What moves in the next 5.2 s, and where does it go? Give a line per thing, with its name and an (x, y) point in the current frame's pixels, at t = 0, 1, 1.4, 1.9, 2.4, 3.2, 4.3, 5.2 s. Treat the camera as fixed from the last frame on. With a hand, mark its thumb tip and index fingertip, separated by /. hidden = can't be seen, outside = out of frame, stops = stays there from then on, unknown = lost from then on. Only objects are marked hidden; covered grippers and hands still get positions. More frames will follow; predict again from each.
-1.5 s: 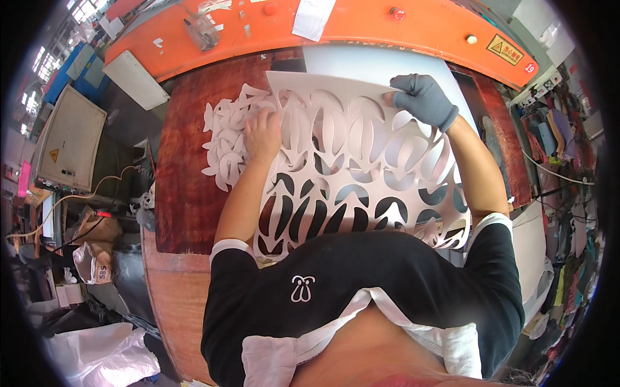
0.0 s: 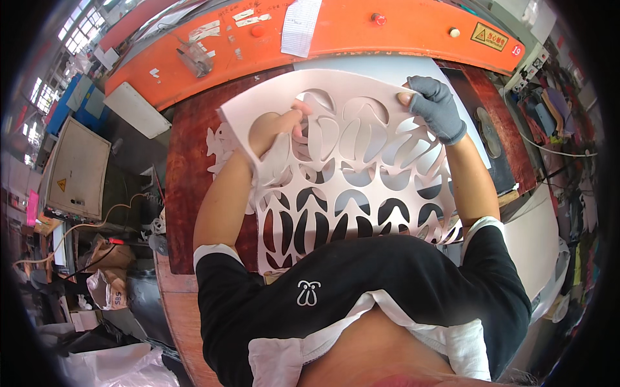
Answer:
pale pink sheet with cut-out holes: (354, 169) (341, 174) (343, 178) (342, 171) (345, 180) (334, 166) (353, 179) (329, 166)
left hand: (298, 108)/(304, 114) (251, 127)/(269, 115) (286, 146)/(291, 128) (223, 119)/(274, 114) (260, 136)/(283, 132) (254, 87)/(267, 81) (318, 106)/(332, 115) (280, 108)/(292, 121)
right hand: (400, 97)/(404, 104) (402, 90)/(405, 97) (401, 97)/(403, 105) (424, 93)/(421, 95) (419, 101)/(417, 104) (403, 81)/(403, 88) (373, 80)/(372, 83) (389, 69)/(390, 74)

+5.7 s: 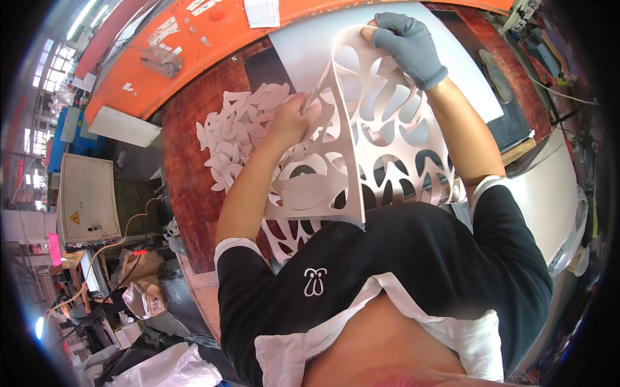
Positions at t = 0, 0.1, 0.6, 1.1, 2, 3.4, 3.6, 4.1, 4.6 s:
pale pink sheet with cut-out holes: (363, 150) (365, 152) (339, 147) (338, 148) (356, 144) (391, 163) (392, 161) (383, 169) (382, 160)
pile of pale pink cut pieces: (237, 134) (237, 134) (237, 134) (237, 134) (237, 134) (237, 134) (237, 134) (237, 134) (250, 139)
left hand: (315, 108)/(311, 104) (310, 115)/(305, 106) (242, 123)/(254, 112) (235, 130)/(228, 121) (290, 65)/(292, 60) (308, 188)/(303, 178) (346, 146)/(345, 136) (350, 169)/(352, 148) (267, 125)/(269, 106)
right hand: (365, 33)/(369, 38) (366, 34)/(371, 41) (379, 33)/(379, 38) (379, 34)/(382, 42) (401, 7)/(408, 21) (414, 56)/(419, 54) (441, 76)/(447, 74) (426, 74)/(432, 72) (411, 52)/(411, 50)

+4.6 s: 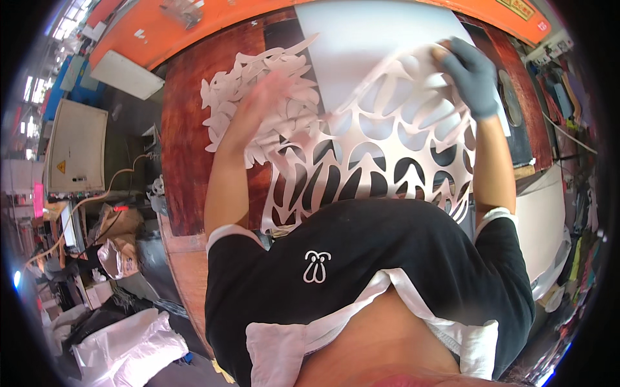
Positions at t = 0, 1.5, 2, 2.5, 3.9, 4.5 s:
pale pink sheet with cut-out holes: (387, 150) (439, 186) (496, 189) (532, 208) (509, 239) (487, 300)
pile of pale pink cut pieces: (260, 104) (310, 160) stops
left hand: (275, 95)/(280, 76) (369, 7)/(366, 13) (541, 71)/(530, 65) (546, 95)/(537, 91) (553, 191)/(549, 185) (540, 196)/(551, 193)

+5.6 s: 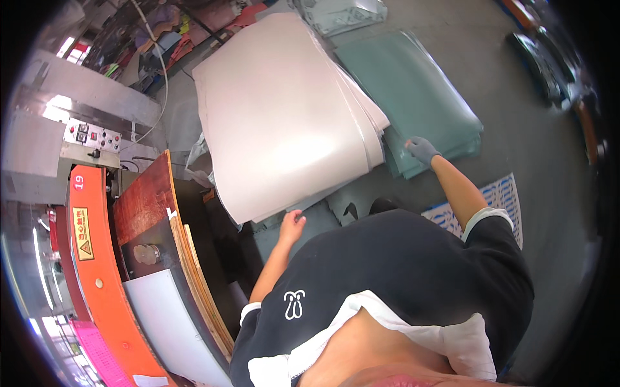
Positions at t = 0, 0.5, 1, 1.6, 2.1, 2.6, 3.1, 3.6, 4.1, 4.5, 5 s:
uncut glossy pale pink sheet: (286, 121) (286, 121) (286, 121) (297, 120) (277, 108) (266, 123) (322, 299) (232, 292) (209, 229) (230, 233) (253, 221)
left hand: (304, 218)/(299, 211) (295, 195)/(280, 187) (299, 219)/(281, 212) (314, 212)/(296, 205) (313, 196)/(295, 190) (270, 169)/(260, 166) (335, 221)/(341, 221) (256, 301)/(260, 290) (206, 268)/(214, 270) (200, 265)/(198, 264) (226, 300)/(219, 301)
right hand: (408, 147)/(408, 149) (336, 113)/(342, 116) (331, 61)/(341, 61) (345, 46)/(354, 50) (314, 84)/(313, 82) (407, 77)/(407, 77) unknown

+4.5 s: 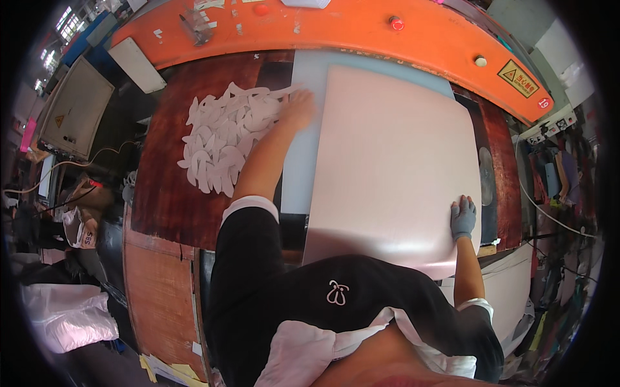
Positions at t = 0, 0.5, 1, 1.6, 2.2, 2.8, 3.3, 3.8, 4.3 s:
uncut glossy pale pink sheet: (392, 164) (397, 175) (409, 176) (383, 153) (390, 154) (389, 156) (387, 153) (392, 175) (425, 171)
pile of pale pink cut pieces: (231, 135) (259, 141) stops
left hand: (313, 106)/(310, 99) (298, 181)/(292, 169) (299, 231)/(293, 233) (275, 171)/(264, 164) (279, 178)/(269, 183) (272, 163)/(268, 154) (257, 170)/(267, 161) (300, 197)/(289, 174) (293, 184)/(280, 165)
right hand: (454, 205)/(463, 197) (477, 239)/(479, 240) (481, 232)/(478, 235) (461, 207)/(470, 201) (458, 194)/(459, 201) (468, 207)/(468, 210) (467, 198)/(469, 207) (464, 212)/(469, 218) (456, 188)/(457, 195)

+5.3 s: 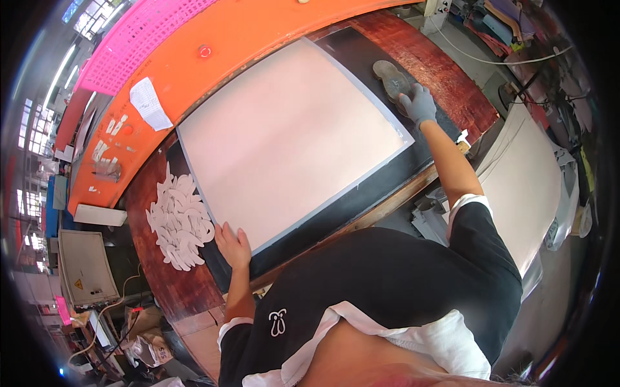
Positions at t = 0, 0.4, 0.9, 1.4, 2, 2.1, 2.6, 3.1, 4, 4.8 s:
grey metal cutting die: (394, 87) (412, 87) (297, 184) (204, 239) (217, 237) (219, 236) (221, 230) (208, 242) (208, 242) hidden
sliding wooden press table with cutting board: (289, 155) (289, 155) (289, 155) (289, 155) (289, 155) (289, 155) (289, 155) (289, 155) (304, 155) (299, 141)
left hand: (239, 231)/(225, 223) (246, 246)/(230, 238) (254, 229)/(243, 217) (233, 193)/(225, 180) (235, 170)/(236, 161) (236, 168)/(238, 159) (230, 162)/(234, 152) (229, 226)/(227, 216) (221, 222)/(219, 230) (195, 212)/(193, 215)
right hand: (400, 97)/(414, 88) (410, 107)/(418, 84) (351, 160)/(352, 140) (264, 220)/(273, 188) (279, 251)/(266, 228) (281, 250)/(269, 227) (287, 243)/(275, 218) (331, 243)/(324, 224) (391, 117)/(388, 114) (301, 170)/(310, 161)

